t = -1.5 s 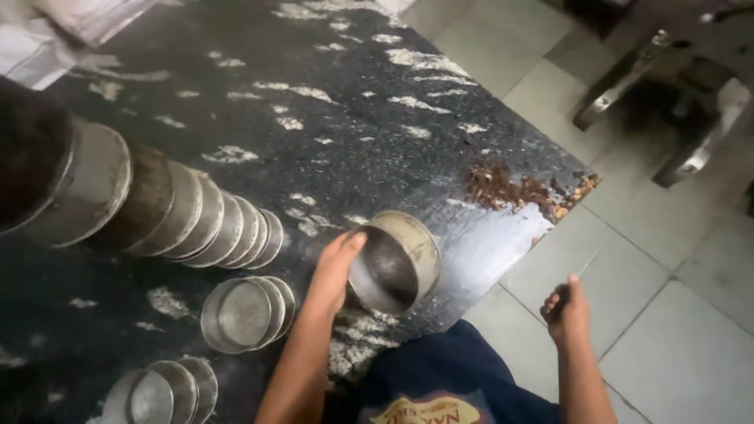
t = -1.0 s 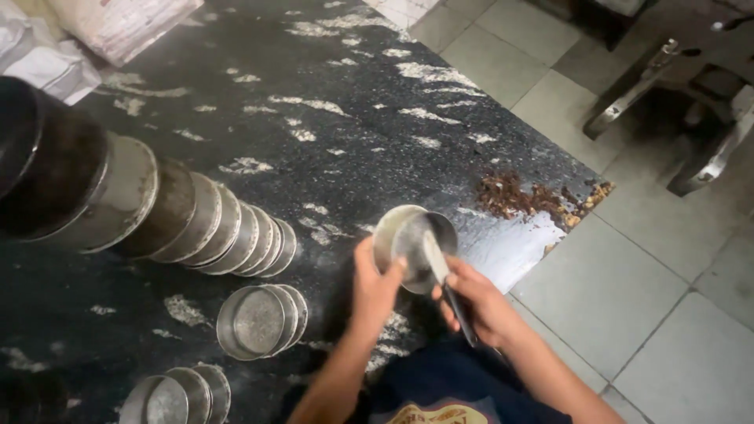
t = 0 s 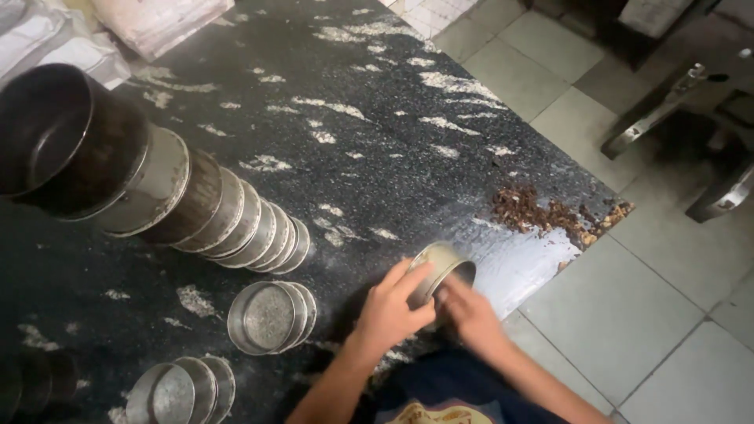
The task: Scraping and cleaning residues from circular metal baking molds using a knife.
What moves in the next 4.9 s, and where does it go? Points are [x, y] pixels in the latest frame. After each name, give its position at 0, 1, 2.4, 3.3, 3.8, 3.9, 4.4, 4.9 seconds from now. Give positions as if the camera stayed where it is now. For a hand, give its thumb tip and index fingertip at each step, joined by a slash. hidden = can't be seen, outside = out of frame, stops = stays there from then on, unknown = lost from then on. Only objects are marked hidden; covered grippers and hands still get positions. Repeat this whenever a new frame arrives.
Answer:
round silver baking mold: [441, 278] [444, 297] [438, 286] [439, 296] [402, 252] [395, 251] [411, 276] [420, 249]
black-handled knife: hidden hidden hidden [426, 330] [431, 299] [443, 316] [503, 290] [459, 303]
left hand: [429, 303]/[427, 262] [437, 316]/[441, 263] [427, 310]/[433, 264] [429, 302]/[431, 261] [393, 252]/[361, 209] [381, 248]/[352, 214] [407, 304]/[390, 260] [417, 285]/[396, 232]
right hand: [446, 293]/[442, 273] [436, 324]/[430, 315] [434, 311]/[426, 299] [434, 339]/[419, 320] [463, 337]/[437, 293] [465, 345]/[445, 302] [495, 299]/[495, 291] [458, 316]/[463, 297]

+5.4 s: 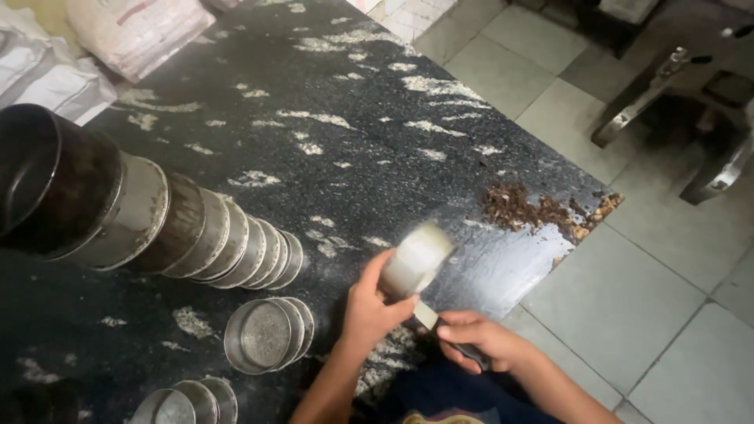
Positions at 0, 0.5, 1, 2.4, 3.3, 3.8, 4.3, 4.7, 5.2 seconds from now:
round silver baking mold: [416, 261] [382, 245] [417, 261] [427, 350] [441, 335] [436, 305] [442, 273] [443, 275] [436, 277]
black-handled knife: [441, 327] [448, 320] [444, 312] [481, 252] [469, 282] [501, 268] [465, 292] stops
left hand: [416, 297]/[395, 250] [379, 280]/[350, 239] [417, 295]/[385, 240] [390, 297]/[427, 284] [400, 308]/[446, 277] [393, 286]/[420, 282] [425, 299]/[394, 255] [430, 298]/[414, 249] [423, 290]/[411, 254]
right hand: [441, 327]/[441, 336] [470, 348]/[448, 314] [451, 325]/[447, 300] [489, 263]/[484, 264] [481, 298]/[470, 288] [512, 274]/[491, 283] [477, 283]/[455, 286] [469, 292]/[451, 289] [478, 286]/[456, 292]

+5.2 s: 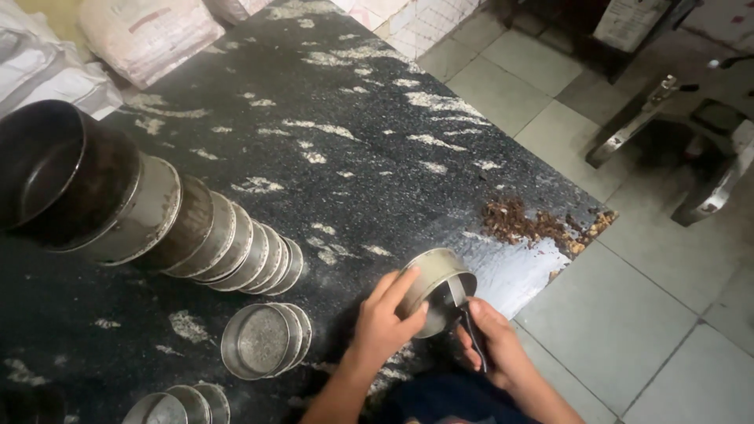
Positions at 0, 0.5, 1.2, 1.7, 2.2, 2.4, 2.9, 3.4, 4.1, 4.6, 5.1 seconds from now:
round silver baking mold: [437, 291] [418, 289] [414, 281] [427, 267] [401, 244] [415, 248] [398, 276] [369, 309] [395, 350] [358, 353] [355, 357]
black-handled knife: [464, 310] [448, 303] [473, 303] [434, 332] [428, 327] [434, 319] [478, 275] [474, 291] [448, 299] [488, 353] [580, 262]
left hand: [424, 303]/[413, 267] [417, 300]/[414, 266] [401, 306]/[399, 270] [417, 296]/[401, 256] [402, 279]/[358, 238] [410, 282]/[367, 240] [363, 279]/[346, 242] [366, 274]/[397, 246] [428, 310]/[442, 272] [389, 330]/[400, 280] [362, 340]/[380, 294]
right hand: [477, 302]/[455, 307] [458, 322]/[455, 301] [481, 319]/[484, 306] [433, 324]/[425, 329] [463, 363]/[440, 323] [453, 345]/[430, 308] [489, 293]/[486, 271] [477, 307]/[467, 305] [457, 314]/[462, 305] [498, 367]/[511, 367] [593, 273]/[589, 285]

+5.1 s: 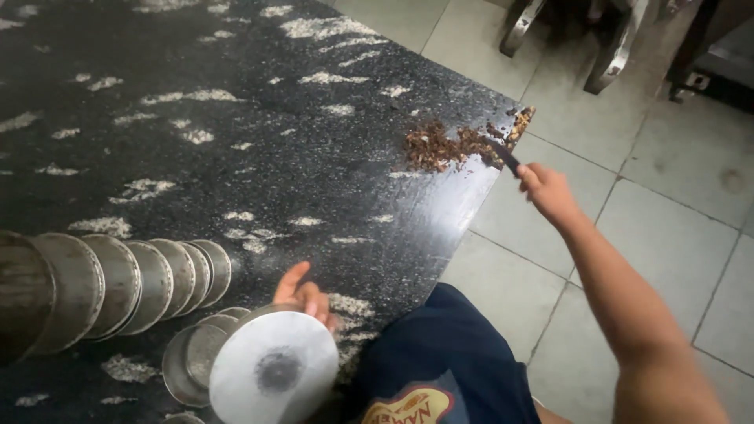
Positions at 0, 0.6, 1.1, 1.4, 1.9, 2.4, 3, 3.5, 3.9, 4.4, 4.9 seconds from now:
round silver baking mold: [273, 365] [252, 382] outside [145, 396] [176, 374] stops
black-handled knife: [507, 159] [496, 273] [481, 252] [449, 245] [432, 251] [409, 259] [363, 182] [336, 220] [382, 212] [331, 259] [344, 225]
small round silver baking mold: outside outside outside outside outside outside outside [148, 407] [242, 316] [253, 279] [251, 283]
left hand: [296, 323]/[303, 267] [244, 325]/[244, 285] outside [165, 413]/[147, 397] outside outside outside [212, 339]/[195, 329] [292, 260]/[263, 242] [305, 231]/[291, 212] [304, 233]/[289, 213]
right hand: [520, 168]/[519, 179] [498, 274]/[509, 296] [481, 253]/[487, 270] [446, 241]/[455, 258] [494, 202]/[488, 221] [418, 266]/[398, 253] [373, 199]/[372, 185] [340, 232]/[340, 217] [385, 221]/[377, 191] [345, 256]/[351, 250] [345, 256]/[348, 255]

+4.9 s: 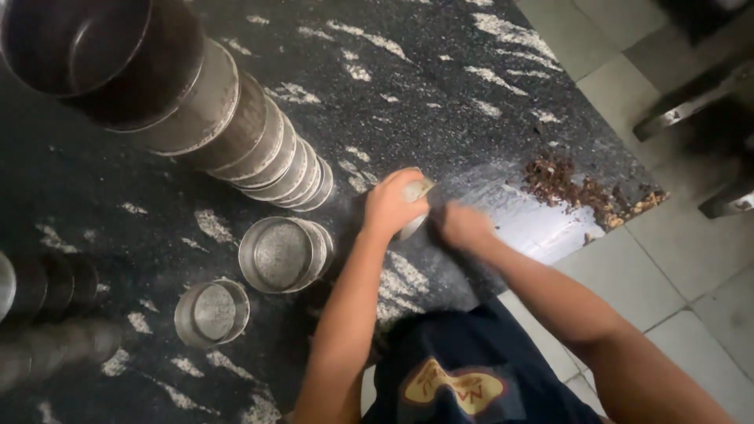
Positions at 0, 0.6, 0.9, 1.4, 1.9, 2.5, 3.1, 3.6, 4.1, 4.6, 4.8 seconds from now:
black-handled knife: [436, 214] [424, 227] [422, 224] [434, 208] [439, 240] [421, 246] [404, 255] [434, 220] [421, 257] [433, 233] [430, 256]
small round silver baking mold: [410, 205] [411, 206] [409, 200] [405, 209] [403, 213] [407, 208] [403, 218] [406, 228] [416, 220] [417, 220] [414, 214]
left hand: [422, 198]/[418, 175] [419, 204]/[415, 178] [412, 214]/[404, 182] [409, 206]/[394, 183] [407, 219]/[392, 190] [415, 215]/[399, 191] [408, 214]/[397, 193] [411, 219]/[397, 200] [423, 205]/[415, 187] [421, 220]/[410, 202] [417, 214]/[405, 195]
right hand: [424, 241]/[425, 242] [431, 229]/[441, 234] [429, 239]/[428, 245] [433, 212]/[446, 215] [413, 241]/[415, 249] [409, 244]/[425, 260] [417, 251]/[426, 265] [434, 234]/[445, 229] [426, 258]/[422, 265] [441, 232]/[450, 231] [421, 259]/[430, 273]

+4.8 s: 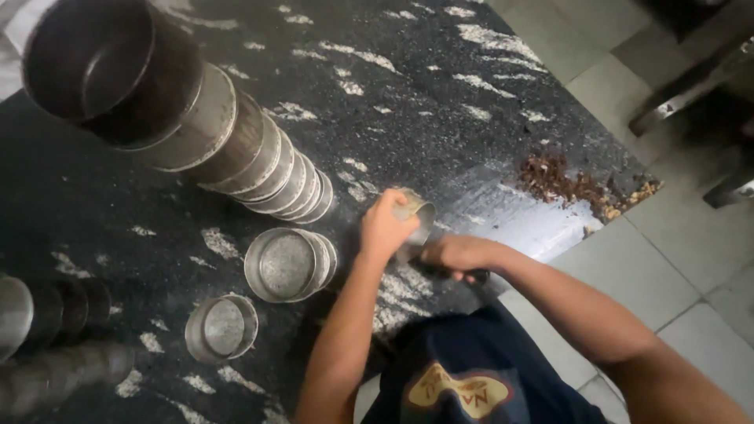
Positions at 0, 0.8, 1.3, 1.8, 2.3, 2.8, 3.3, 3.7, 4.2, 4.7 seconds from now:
black-handled knife: [431, 261] [429, 244] [436, 275] [437, 253] [436, 276] [446, 255] [433, 289] [453, 284] [444, 250] [426, 283]
small round silver baking mold: [411, 219] [410, 239] [423, 236] [418, 235] [425, 236] [425, 255] [435, 244] [432, 234] [423, 237] [422, 238]
left hand: [415, 220]/[402, 202] [411, 229]/[401, 211] [429, 237]/[428, 220] [429, 242]/[412, 220] [428, 240]/[420, 210] [426, 243]/[413, 221] [439, 240]/[436, 218] [437, 249]/[436, 221] [430, 244]/[419, 220] [426, 249]/[415, 221]
right hand: [423, 264]/[432, 278] [436, 251]/[448, 254] [431, 277]/[443, 291] [443, 258]/[454, 259] [428, 271]/[439, 288] [450, 256]/[459, 261] [438, 284]/[438, 297] [437, 276]/[451, 293] [441, 254]/[451, 261] [426, 280]/[438, 295]

